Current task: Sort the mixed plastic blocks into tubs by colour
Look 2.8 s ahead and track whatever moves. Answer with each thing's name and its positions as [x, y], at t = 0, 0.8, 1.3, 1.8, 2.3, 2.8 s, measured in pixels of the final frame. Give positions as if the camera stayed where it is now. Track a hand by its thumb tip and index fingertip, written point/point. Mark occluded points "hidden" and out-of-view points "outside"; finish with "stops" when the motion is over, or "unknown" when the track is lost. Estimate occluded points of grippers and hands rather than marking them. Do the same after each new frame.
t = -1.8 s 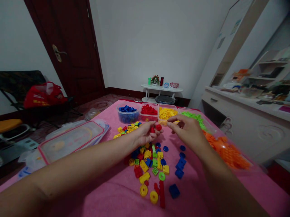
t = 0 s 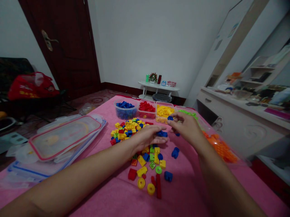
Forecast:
handful of blue blocks: [171, 119] [177, 127] [175, 140] [176, 146] [163, 134] [134, 100]
left hand: [163, 128]/[167, 129] [137, 97]/[136, 93] [143, 133]/[146, 134] [144, 132]/[147, 133] [160, 128]/[166, 135] [138, 96]/[140, 97]
right hand: [168, 121]/[169, 118] [169, 130]/[167, 128] [175, 147]/[172, 142] [180, 153]/[176, 149] [163, 133]/[161, 130] [166, 119]/[166, 121]

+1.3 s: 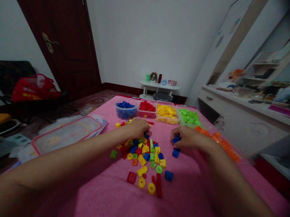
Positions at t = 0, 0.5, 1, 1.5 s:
handful of blue blocks: [176, 140] [176, 145] [163, 134] [133, 100]
left hand: [143, 133]/[146, 134] [145, 132]/[147, 132] [161, 128]/[166, 135] [137, 95]/[139, 97]
right hand: [176, 146]/[173, 142] [181, 152]/[177, 149] [163, 133]/[161, 130] [166, 119]/[166, 120]

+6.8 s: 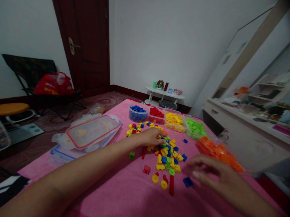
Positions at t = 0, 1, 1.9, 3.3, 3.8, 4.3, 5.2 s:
handful of yellow blocks: hidden [162, 134] [156, 126] [186, 129] [187, 129] hidden hidden
left hand: [166, 142]/[167, 139] [164, 139]/[165, 137] [158, 118]/[162, 123] unknown
right hand: [192, 172]/[188, 166] [175, 144]/[172, 141] [162, 150]/[158, 146] [187, 123]/[187, 124] [187, 123]/[188, 124] [179, 127]/[179, 127] [168, 134]/[167, 133]

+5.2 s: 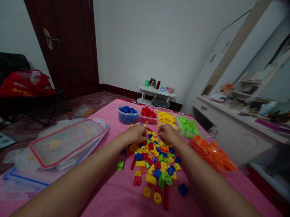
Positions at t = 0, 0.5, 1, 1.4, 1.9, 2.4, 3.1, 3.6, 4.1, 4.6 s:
handful of green blocks: hidden [166, 138] [168, 141] [162, 135] [157, 140] [157, 139] [161, 132] [191, 118] hidden hidden
pile of mixed plastic blocks: [152, 157] [152, 157] [152, 157] [152, 157] [152, 157] [152, 157] [152, 157] [152, 157] [148, 156] [141, 145]
left hand: [145, 139]/[145, 140] [145, 141]/[150, 140] [147, 141]/[148, 141] [149, 128]/[148, 131] [146, 135]/[143, 134] [142, 136]/[142, 134] [156, 131]/[162, 126] [154, 132]/[156, 129] [154, 137]/[157, 135] [132, 130]/[130, 131]
right hand: [161, 134]/[159, 134] [167, 139]/[163, 134] [167, 145]/[167, 142] [162, 128]/[159, 129] [150, 142]/[151, 141] [155, 140]/[155, 139] [161, 125]/[159, 127] [197, 108]/[194, 112] [161, 206]/[150, 175] [151, 148]/[147, 140]

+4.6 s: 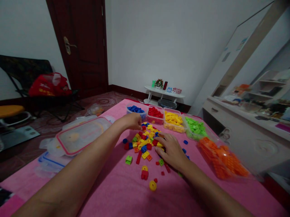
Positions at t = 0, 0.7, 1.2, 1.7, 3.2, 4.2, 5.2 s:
pile of mixed plastic blocks: [149, 143] [157, 152] stops
left hand: [140, 129]/[139, 129] [152, 135]/[154, 133] [166, 155]/[166, 154] [168, 137]/[166, 139] unknown
right hand: [158, 147]/[155, 139] [184, 144]/[181, 145] [183, 148]/[184, 148] [174, 152]/[172, 150] [173, 137]/[171, 134] [164, 144]/[159, 138] [163, 151]/[163, 154]

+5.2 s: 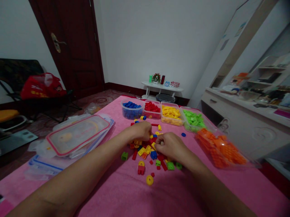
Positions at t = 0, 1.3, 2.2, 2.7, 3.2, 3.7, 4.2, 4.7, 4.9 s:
handful of yellow blocks: hidden hidden hidden hidden [157, 123] [162, 128] [162, 127] [163, 126] [165, 126]
small yellow block: hidden hidden hidden hidden hidden hidden hidden [149, 130] [156, 117]
left hand: [146, 137]/[150, 137] [149, 123]/[151, 118] [147, 124]/[150, 122] [149, 130]/[150, 128] [155, 121]/[156, 119] [152, 124]/[153, 124] [143, 136]/[146, 131] [148, 131]/[147, 128] [156, 120]/[153, 118]
right hand: [159, 144]/[159, 148] [170, 107]/[169, 109] [159, 126]/[154, 122] [162, 134]/[160, 133] [159, 121]/[157, 123] [154, 130]/[154, 129] [152, 137]/[153, 136] [157, 126]/[158, 129] [166, 118]/[161, 121]

